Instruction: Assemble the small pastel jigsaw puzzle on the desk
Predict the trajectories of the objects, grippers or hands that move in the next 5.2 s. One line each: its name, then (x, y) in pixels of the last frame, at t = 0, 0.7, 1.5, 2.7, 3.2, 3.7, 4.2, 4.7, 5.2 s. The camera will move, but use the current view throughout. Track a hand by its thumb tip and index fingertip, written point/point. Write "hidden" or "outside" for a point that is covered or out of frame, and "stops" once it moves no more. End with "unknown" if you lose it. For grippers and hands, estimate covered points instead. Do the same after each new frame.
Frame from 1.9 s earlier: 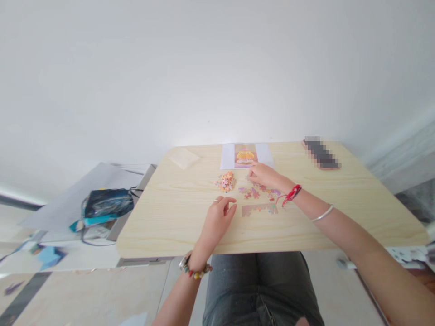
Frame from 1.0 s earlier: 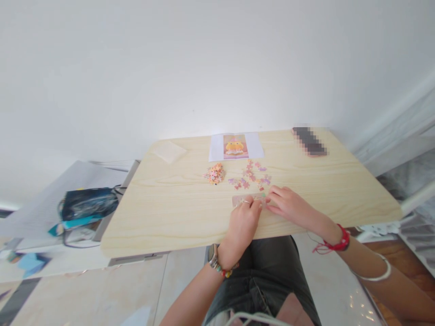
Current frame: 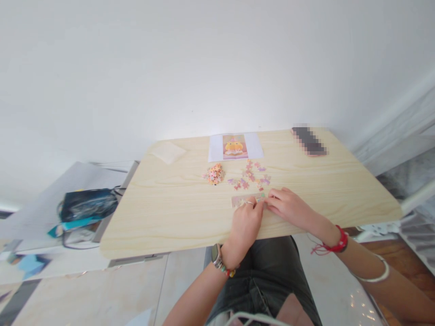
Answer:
small lilac puzzle piece: (232, 182) (232, 182) (232, 182) (232, 181) (235, 182) (237, 202) (238, 204) (238, 211) (236, 210)
left hand: (259, 210)/(260, 208) (257, 211)/(259, 208) (232, 200)/(233, 194) (234, 190)/(231, 188) (233, 189)/(234, 190) (235, 207)/(233, 213) (237, 207)/(235, 212) (234, 216)/(231, 224) (230, 213)/(232, 207)
right hand: (268, 205)/(267, 207) (268, 205)/(267, 209) (242, 173)/(243, 175) (233, 182)/(234, 182) (241, 180)/(239, 176) (247, 204)/(244, 205) (246, 209)/(242, 210) (243, 213)/(241, 213) (240, 212)/(240, 213)

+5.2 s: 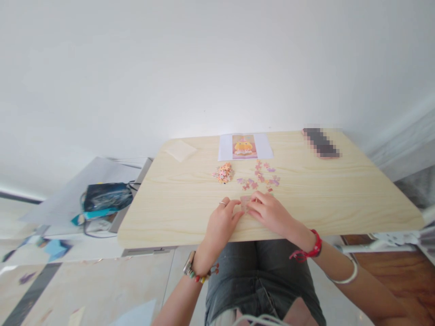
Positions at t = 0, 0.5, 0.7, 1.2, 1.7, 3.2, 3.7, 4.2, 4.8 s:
small dusty pink puzzle piece: hidden hidden hidden (250, 182) (250, 182) (249, 190) (246, 213) stops
left hand: (239, 211)/(241, 206) (240, 208)/(243, 208) (240, 208)/(243, 208) (235, 202)/(237, 201) (232, 202)/(235, 203) (232, 207)/(235, 206) (239, 217)/(241, 214) (240, 214)/(244, 212) (240, 213)/(243, 214)
right hand: (249, 211)/(249, 212) (249, 211)/(249, 212) (248, 211)/(249, 213) (279, 178)/(275, 178) (281, 179)/(280, 179) (249, 199)/(250, 200) (249, 217)/(251, 219) stops

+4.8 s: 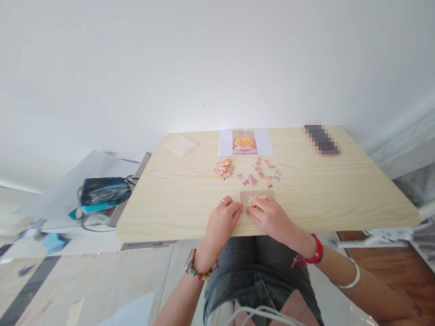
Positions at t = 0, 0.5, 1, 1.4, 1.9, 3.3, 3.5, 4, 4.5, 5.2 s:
small pink-purple puzzle piece: hidden (277, 175) (280, 174) (279, 197) (277, 207) stops
left hand: (239, 209)/(242, 210) (241, 211)/(242, 204) (238, 208)/(240, 202) (244, 209)/(247, 203) (234, 209)/(238, 203) (266, 217)/(271, 210) (260, 212)/(264, 204) (238, 203)/(239, 195) (237, 202)/(239, 195) (233, 201)/(234, 195)
right hand: (250, 211)/(250, 215) (290, 176)/(286, 174) (282, 175)/(283, 177) (280, 200)/(280, 201) (280, 211)/(279, 212) (284, 202)/(280, 205) (280, 186)/(275, 189) (255, 183)/(257, 185) (258, 184)/(258, 183) (259, 164)/(258, 165)

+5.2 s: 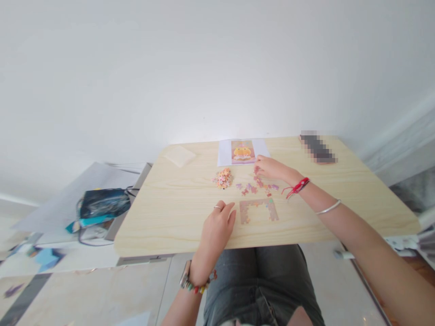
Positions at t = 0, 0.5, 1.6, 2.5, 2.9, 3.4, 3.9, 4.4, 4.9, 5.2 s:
small bright pink puzzle piece: (257, 170) (264, 173) (280, 198) (277, 223) stops
small rose puzzle piece: hidden hidden hidden hidden hidden hidden (260, 182) (258, 180) (252, 189) (247, 226)
left hand: (232, 211)/(234, 204) (234, 212)/(236, 206) (247, 217)/(248, 211) (272, 225)/(271, 225) (272, 225)/(271, 221) (271, 227)/(272, 229) (264, 223)/(265, 220) (238, 213)/(240, 209) (235, 215)/(237, 210) (233, 221)/(236, 214)
right hand: (258, 173)/(257, 174) (266, 177)/(265, 175) (284, 200)/(282, 201) (280, 225)/(281, 225) (280, 224)/(281, 225) (281, 225)/(283, 227) (286, 212)/(283, 215) (258, 179)/(260, 182) (251, 194)/(252, 192) (249, 230)/(251, 230)

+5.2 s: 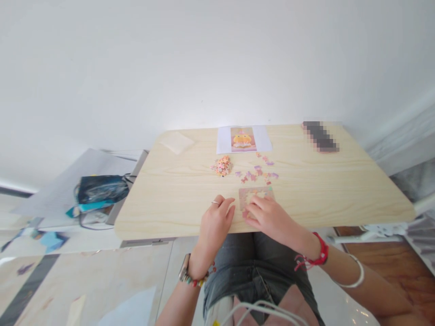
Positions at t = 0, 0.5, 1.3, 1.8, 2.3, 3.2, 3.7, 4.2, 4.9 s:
partly assembled puzzle border: (256, 190) (256, 190) (256, 190) (256, 190) (256, 185) (255, 179) stops
small bright pink puzzle piece: (275, 210) (275, 210) (275, 210) (275, 207) (274, 205) (272, 197) stops
small rose puzzle piece: (245, 213) (243, 214) (242, 213) (244, 212) (242, 206) (242, 198) stops
left hand: (231, 207)/(234, 201) (232, 209)/(236, 203) (235, 208)/(238, 202) (237, 200)/(236, 189) (241, 198)/(241, 188) (240, 190)/(241, 182) (230, 188)/(229, 176) (229, 194)/(230, 185) (227, 192)/(228, 185)
right hand: (247, 216)/(249, 216) (245, 216)/(248, 217) (246, 218)/(243, 220) (267, 200)/(261, 194) (276, 195)/(268, 186) (274, 188)/(266, 179) (277, 175)/(275, 177) (279, 176)/(279, 178) (244, 172)/(246, 175)

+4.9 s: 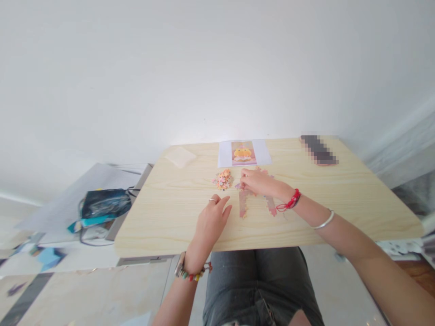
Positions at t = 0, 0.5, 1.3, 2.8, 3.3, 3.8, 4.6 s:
small reddish pink puzzle piece: (243, 185) (249, 189) (248, 179) (250, 225) (249, 225) (245, 223) (244, 216)
left hand: (228, 206)/(229, 199) (233, 207)/(234, 199) (232, 208)/(234, 201) (235, 224)/(238, 217) (242, 230)/(246, 224) (237, 226)/(241, 222) (238, 218)/(241, 216)
right hand: (245, 185)/(247, 188) (249, 194)/(251, 193) (247, 175)/(250, 178) (252, 226)/(255, 226) (252, 227)/(255, 228) (249, 222)/(252, 223) (278, 177)/(279, 178)

